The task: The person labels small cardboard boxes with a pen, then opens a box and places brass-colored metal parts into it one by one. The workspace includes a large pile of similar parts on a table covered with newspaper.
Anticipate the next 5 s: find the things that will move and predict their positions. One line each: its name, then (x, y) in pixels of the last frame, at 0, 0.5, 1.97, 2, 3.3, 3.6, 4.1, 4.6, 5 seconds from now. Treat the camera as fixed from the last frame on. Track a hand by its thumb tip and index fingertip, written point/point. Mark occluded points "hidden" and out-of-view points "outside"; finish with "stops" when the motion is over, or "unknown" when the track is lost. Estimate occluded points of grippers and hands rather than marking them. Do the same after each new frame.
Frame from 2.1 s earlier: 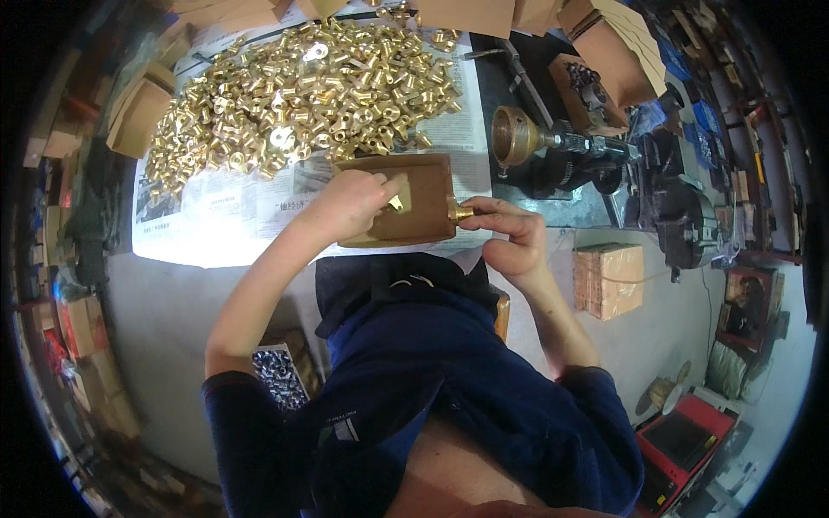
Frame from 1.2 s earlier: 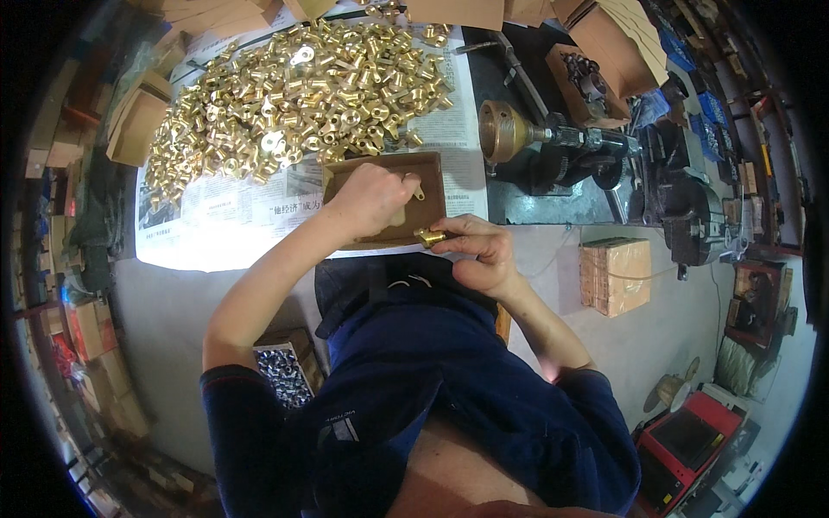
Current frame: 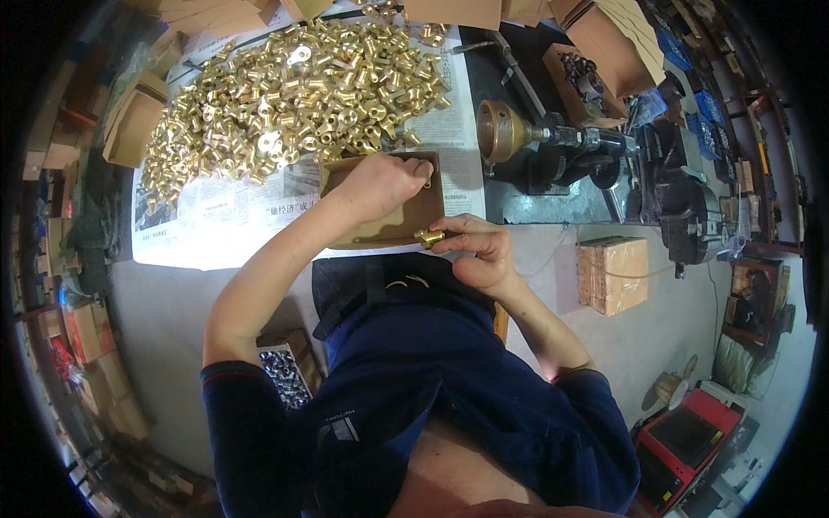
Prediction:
brass flanged bushing: (430, 237) (431, 234) (399, 181) (401, 180) (411, 174) stops
brass flanged bushing: hidden hidden hidden hidden hidden hidden hidden (391, 250) (396, 197)
left hand: (404, 183)/(420, 167) (407, 185)/(421, 167) (397, 193)/(395, 183) (399, 193)/(397, 183) (413, 196)/(408, 184) (382, 169)/(374, 159) (329, 145)/(323, 144) (385, 246)/(394, 231) (390, 225)/(390, 209)
right hand: (460, 264)/(437, 247) (460, 261)/(438, 244) (453, 273)/(434, 234) (451, 274)/(433, 235) (447, 270)/(430, 239) (450, 270)/(432, 239) (456, 271)/(436, 237) (430, 278)/(401, 255) (435, 265)/(398, 207)

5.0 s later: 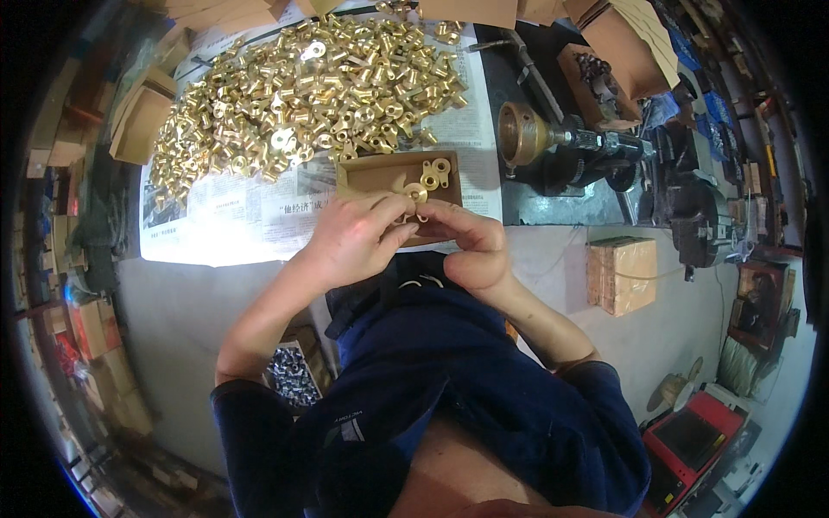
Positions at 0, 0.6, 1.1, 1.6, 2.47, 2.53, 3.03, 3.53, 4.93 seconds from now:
brass flanged bushing: (414, 197) (414, 191) (411, 176) (417, 177) (416, 172) stops
left hand: (408, 226)/(409, 209) (409, 222)/(410, 189) (407, 195)/(406, 171) (414, 191)/(409, 174) (413, 193)/(412, 169) (413, 194)/(412, 170) (414, 193)/(412, 168) (415, 194)/(414, 166) (409, 240)/(431, 211)
right hand: (453, 266)/(417, 208) (431, 267)/(412, 206) (463, 270)/(450, 221) (459, 269)/(447, 224) (465, 264)/(447, 227) (465, 265)/(447, 226) (465, 265)/(448, 228) (465, 265)/(447, 227) (460, 263)/(437, 246)

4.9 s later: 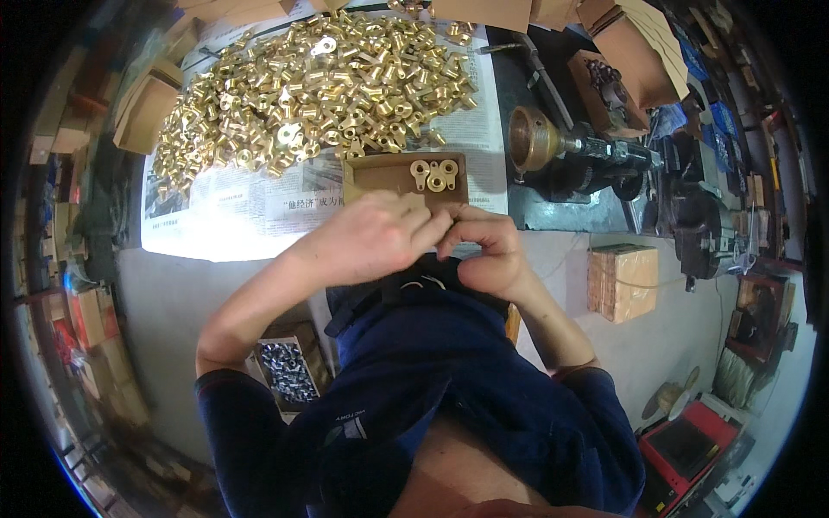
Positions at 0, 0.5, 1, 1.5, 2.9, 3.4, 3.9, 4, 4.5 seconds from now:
brass flanged bushing: hidden (438, 219) (410, 206) (403, 178) stops
brass flanged bushing: hidden hidden hidden hidden hidden (371, 121) (428, 225) (437, 226) (407, 212)
left hand: (414, 241)/(437, 212) (421, 240)/(428, 218) (396, 218)/(403, 201) (389, 196)/(395, 187) (368, 133)/(375, 120) (371, 132)/(374, 119) (418, 241)/(418, 221) (421, 253)/(424, 226) (396, 237)/(398, 207)
right hand: (464, 266)/(441, 247) (465, 269)/(432, 249) (446, 270)/(427, 236) (459, 271)/(438, 240) (455, 268)/(440, 240) (458, 266)/(441, 235) (455, 255)/(432, 245) (468, 245)/(451, 244) (441, 253)/(425, 240)

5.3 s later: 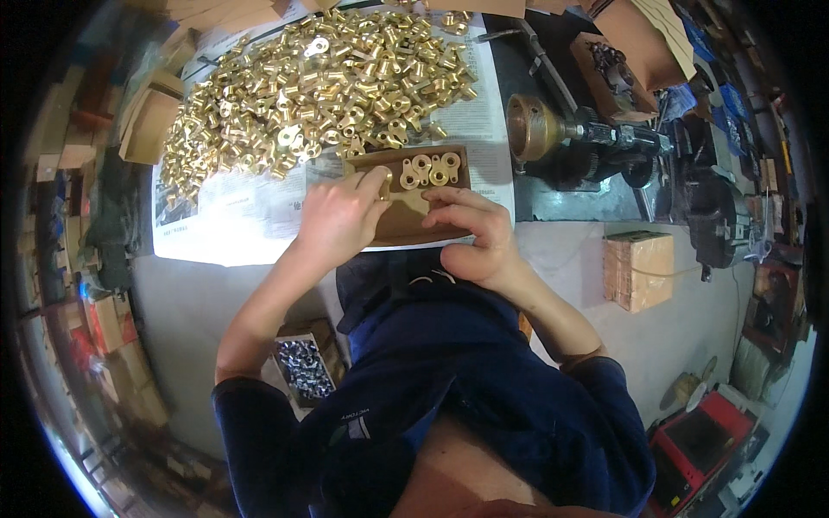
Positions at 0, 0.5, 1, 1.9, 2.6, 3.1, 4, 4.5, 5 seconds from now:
brass flanged bushing: (386, 185) (394, 167) stops
brass flanged bushing: hidden hidden hidden hidden hidden (392, 212) (378, 183) stops
left hand: (384, 208)/(385, 179) (391, 190)/(384, 176) (387, 194)/(387, 173) (383, 179)/(378, 158) (316, 142)/(313, 128) (374, 220)/(373, 209) (372, 212)/(376, 199) (379, 194)/(380, 184) (348, 164)/(346, 154)
right hand: (447, 250)/(430, 222) (454, 256)/(441, 227) (455, 256)/(441, 229) (458, 255)/(444, 230) (459, 255)/(445, 229) (449, 264)/(407, 207) (444, 248)/(417, 189) (453, 250)/(427, 210) (456, 252)/(432, 214)

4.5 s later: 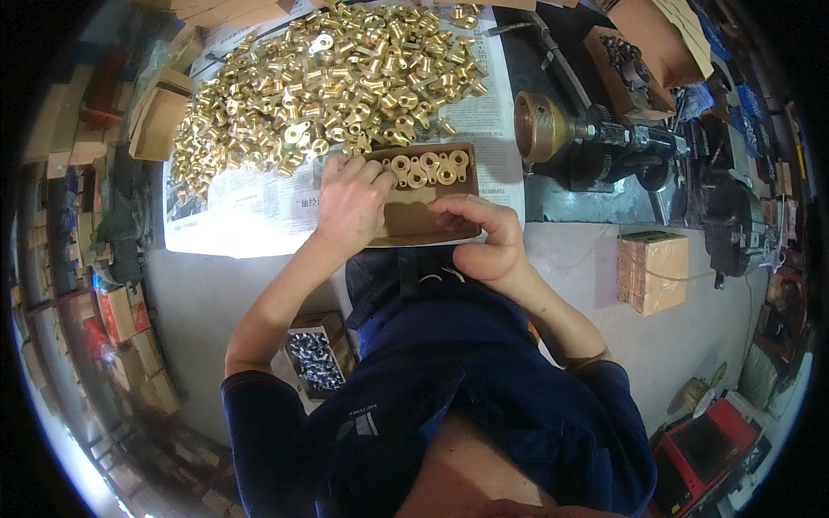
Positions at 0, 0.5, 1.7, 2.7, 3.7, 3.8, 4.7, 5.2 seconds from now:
brass flanged bushing: hidden hidden (400, 246) (390, 205) (372, 172) stops
left hand: (387, 191)/(388, 181) (354, 162)/(352, 152) (399, 255)/(408, 236) (385, 236)/(385, 204) (372, 190)/(369, 167) stops
right hand: (459, 251)/(433, 209) (463, 253)/(438, 214) (448, 264)/(416, 262) (420, 274)/(386, 223) (469, 258)/(429, 212) (468, 258)/(430, 213) (458, 251)/(429, 219) (459, 252)/(430, 221)

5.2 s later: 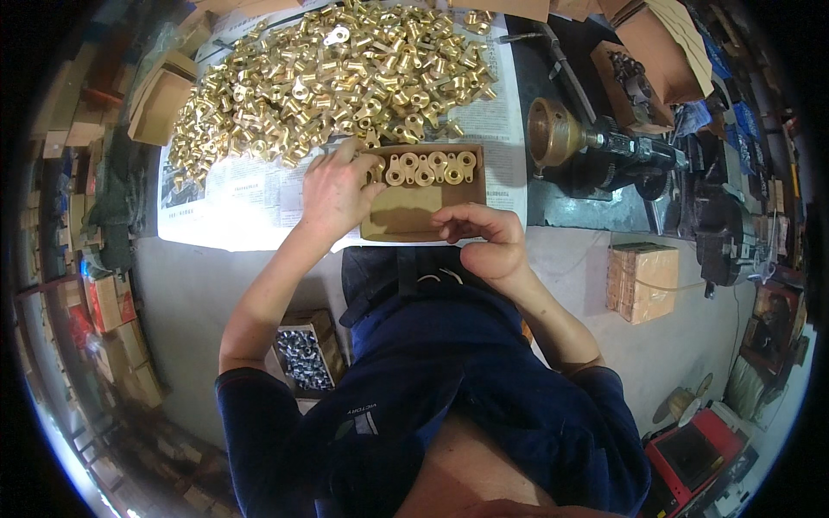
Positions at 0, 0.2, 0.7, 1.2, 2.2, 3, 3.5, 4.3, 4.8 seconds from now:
left hand: (377, 188)/(372, 165) (376, 189)/(372, 164) (376, 183)/(374, 162) (374, 186)/(375, 163) (379, 185)/(377, 165) (387, 189)/(389, 180) (383, 192)/(385, 180) (406, 187)/(407, 158) (401, 185)/(402, 159)

